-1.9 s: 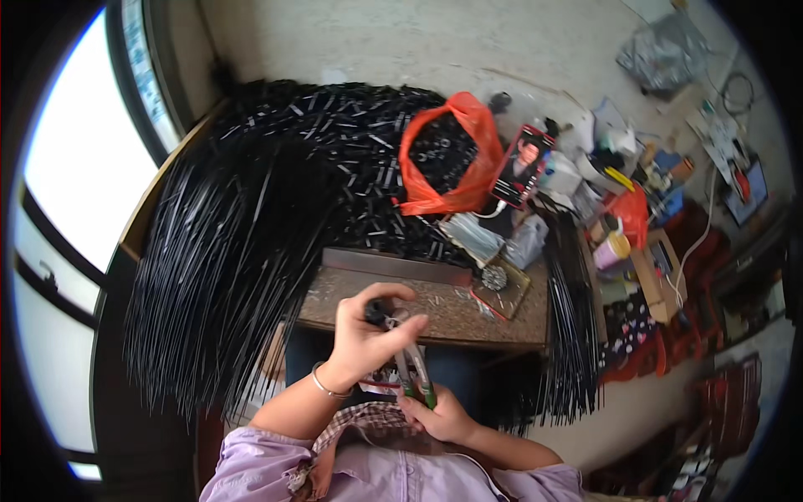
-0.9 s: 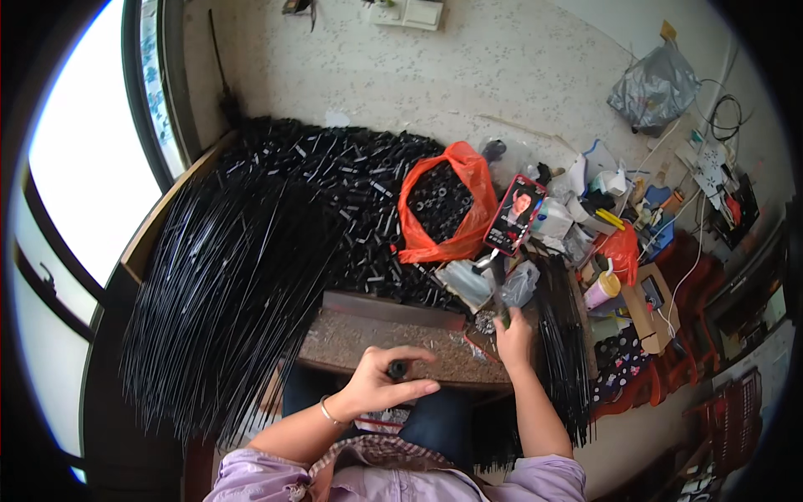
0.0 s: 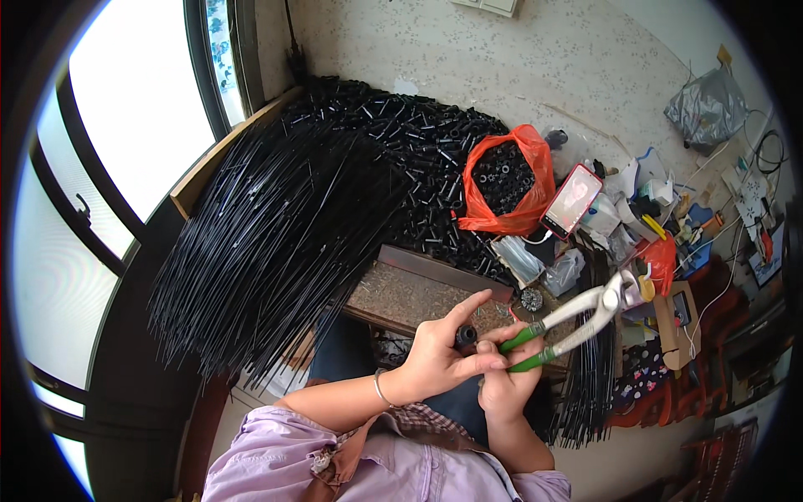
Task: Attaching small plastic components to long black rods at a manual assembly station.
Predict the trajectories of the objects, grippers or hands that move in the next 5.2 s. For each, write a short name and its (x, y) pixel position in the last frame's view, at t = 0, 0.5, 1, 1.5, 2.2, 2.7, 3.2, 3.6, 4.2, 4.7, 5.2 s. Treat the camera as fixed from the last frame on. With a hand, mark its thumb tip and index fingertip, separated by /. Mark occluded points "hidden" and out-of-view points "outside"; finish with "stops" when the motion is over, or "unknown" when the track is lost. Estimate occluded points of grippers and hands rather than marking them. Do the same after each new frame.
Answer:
green-handled pincers: (568, 326) (475, 355) (479, 357) (469, 352) (482, 321) (496, 329) stops
bundle of black rods with fitted hub: (465, 338) (412, 296) (436, 308) (425, 301) (394, 306) (475, 309) (599, 344) (601, 334) hidden hidden hidden
bundle of long black rods: hidden hidden hidden hidden hidden hidden hidden hidden hidden (247, 191) (251, 131)
left hand: (512, 375)/(494, 301) (461, 346)/(466, 281) (482, 329)/(473, 314) (478, 323)/(470, 301) (433, 322)/(443, 305) (370, 257)/(396, 209) (345, 437)/(342, 434) (322, 424)/(312, 420) (267, 238)/(259, 235) (257, 223)/(253, 225) (267, 164)/(252, 172)
right hand: (491, 357)/(512, 344) (488, 408)/(480, 405) (494, 411)/(482, 385) (480, 393)/(483, 362) (485, 355)/(505, 340) (501, 377)/(524, 341) (612, 357)/(619, 355) (614, 348)/(624, 340) (503, 360)/(500, 353) (518, 363)/(514, 358) (507, 346)/(501, 338)

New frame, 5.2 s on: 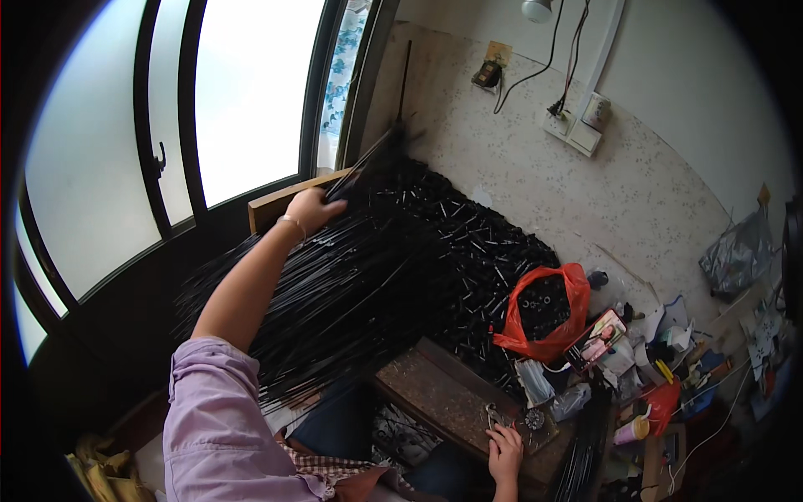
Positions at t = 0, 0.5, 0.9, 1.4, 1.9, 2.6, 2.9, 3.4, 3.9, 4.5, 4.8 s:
bundle of long black rods: (348, 181) (512, 222) (524, 300) (520, 354) (528, 358) (498, 358) (508, 347) (464, 439) (456, 412) stops
left hand: (351, 217)/(333, 216) (529, 248)/(517, 249) (538, 347)/(533, 339) (514, 357)/(510, 378) (488, 302)/(486, 320) (491, 323)/(487, 346) (530, 353)/(538, 356) (437, 473)/(454, 471) (440, 455)/(456, 409) (436, 468)/(460, 465) (449, 461)/(472, 445)
right hand: (500, 454)/(497, 445) (507, 455)/(505, 447) (482, 431)/(514, 408) (485, 432)/(476, 435) (492, 429)/(490, 416) (469, 422)/(475, 411) (447, 447)/(456, 431) (518, 397)/(470, 401) (559, 452)/(471, 460) (520, 399)/(527, 386) (460, 446)/(458, 439)

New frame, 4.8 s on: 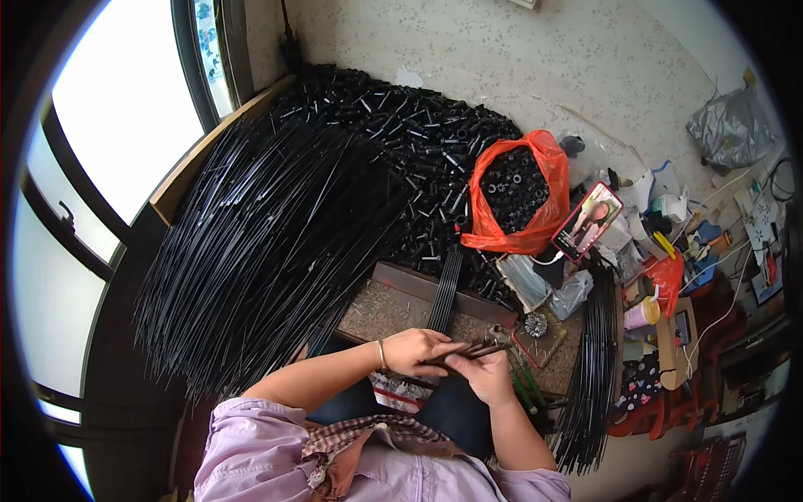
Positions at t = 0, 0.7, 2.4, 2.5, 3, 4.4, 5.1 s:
bundle of long black rods: (438, 329) (439, 315) (447, 326) (447, 327) (435, 338) (413, 356) (415, 356)
thin metal wire: hidden (525, 259) (486, 339) (491, 350) hidden hidden hidden
left hand: (453, 383)/(471, 359) (470, 390)/(482, 377) (490, 376)/(496, 356) (488, 377)/(496, 355) (427, 375)/(460, 335) (401, 406)/(433, 368) (407, 405)/(438, 364)
right hand: (456, 371)/(452, 363) (523, 288)/(527, 279) (506, 368)/(498, 352) (502, 366)/(499, 346) (440, 444)/(424, 436) (479, 314)/(473, 309) (480, 307)/(482, 297)

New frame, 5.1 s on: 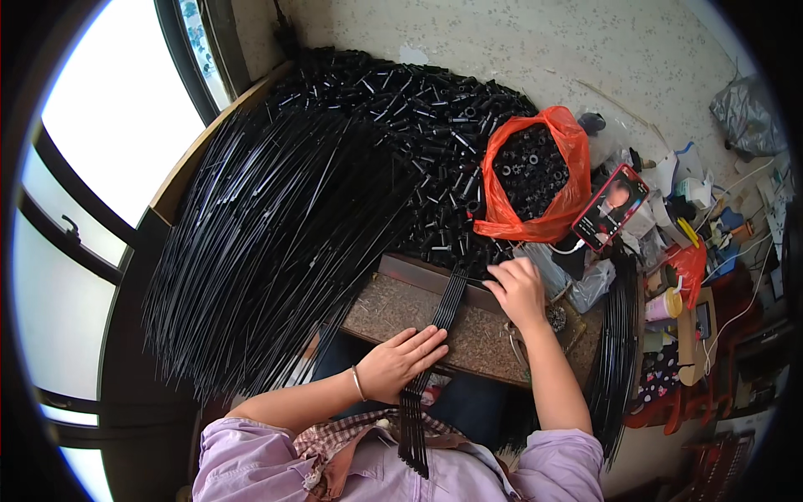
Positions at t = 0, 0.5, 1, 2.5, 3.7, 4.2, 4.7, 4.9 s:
bundle of long black rods: (429, 349) (432, 345) (434, 342) (428, 354) (459, 333) (547, 324) (439, 351) (440, 390)
right hand: (498, 297)/(500, 286) (499, 304)/(493, 297) (550, 280)/(555, 277) (491, 298)/(484, 291) (561, 411)/(542, 370) (646, 311)/(624, 288) (458, 348)/(447, 336) (475, 352)/(465, 346)

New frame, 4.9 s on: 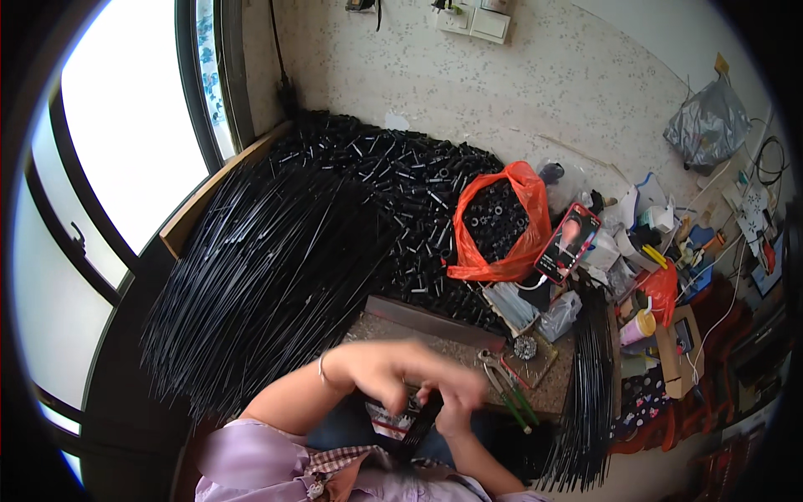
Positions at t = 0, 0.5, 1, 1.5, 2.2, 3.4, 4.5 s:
bundle of long black rods: (423, 424) (422, 424) (417, 427) (418, 432) (406, 444) (404, 443) (399, 447)
black plastic runner sleeve: hidden (432, 226) hidden hidden (378, 367) (392, 386) (374, 370)
small black plastic hub: hidden hidden hidden (402, 343) (411, 373) (420, 377) (404, 380)
thin metal binding wire: hidden hidden (439, 366) (434, 370) (426, 379) (432, 384) (406, 388)
left hand: (450, 405)/(478, 386) (440, 248)/(433, 242) (430, 307)/(429, 300) (417, 354)/(416, 347) (413, 391)/(420, 379) (426, 406)/(429, 385) (402, 409)/(402, 399)
right hand: (454, 388)/(444, 383) (454, 391)/(444, 388) (450, 382)/(442, 379) (462, 386)/(459, 384) (445, 393)/(447, 388) (437, 397)/(445, 391) (419, 410)/(405, 404)

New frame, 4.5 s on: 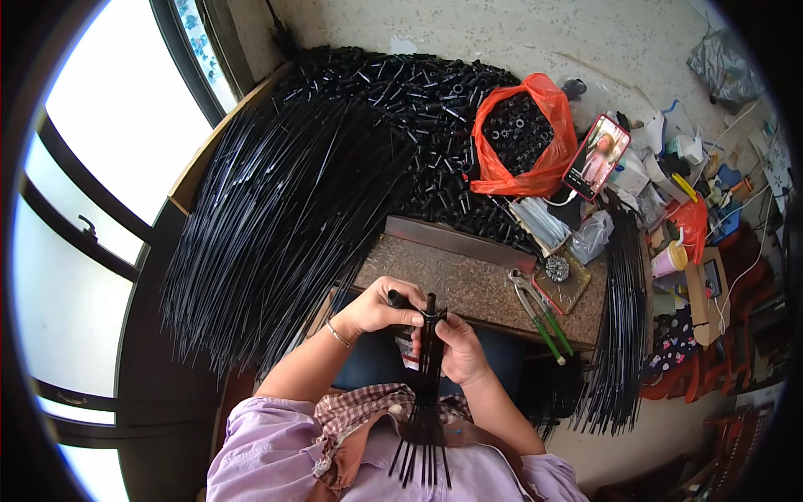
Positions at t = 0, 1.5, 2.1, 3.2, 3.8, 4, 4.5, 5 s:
bundle of long black rods: (428, 383) (431, 378) (429, 381) (438, 391) (446, 413) (470, 337) (430, 328) (438, 309)
black plastic runner sleeve: (398, 300) (452, 271) (453, 270) (476, 306) (460, 382) (504, 285) (451, 303) (447, 271)
small black plastic hub: (430, 309) (447, 306) (444, 307) hidden hidden hidden hidden hidden
left hand: (429, 341)/(430, 330) (455, 302)/(452, 293) (462, 308)/(442, 297) (474, 348)/(470, 325) (450, 390)/(457, 379) (458, 341)/(479, 291) (454, 349)/(451, 324) (464, 338)/(459, 299)
right hand: (448, 340)/(433, 335) (459, 326)/(456, 332) (458, 327)/(454, 329) (480, 343)/(471, 333) (465, 397)/(455, 364) (489, 336)/(485, 323) (456, 349)/(461, 335) (460, 328)/(475, 316)

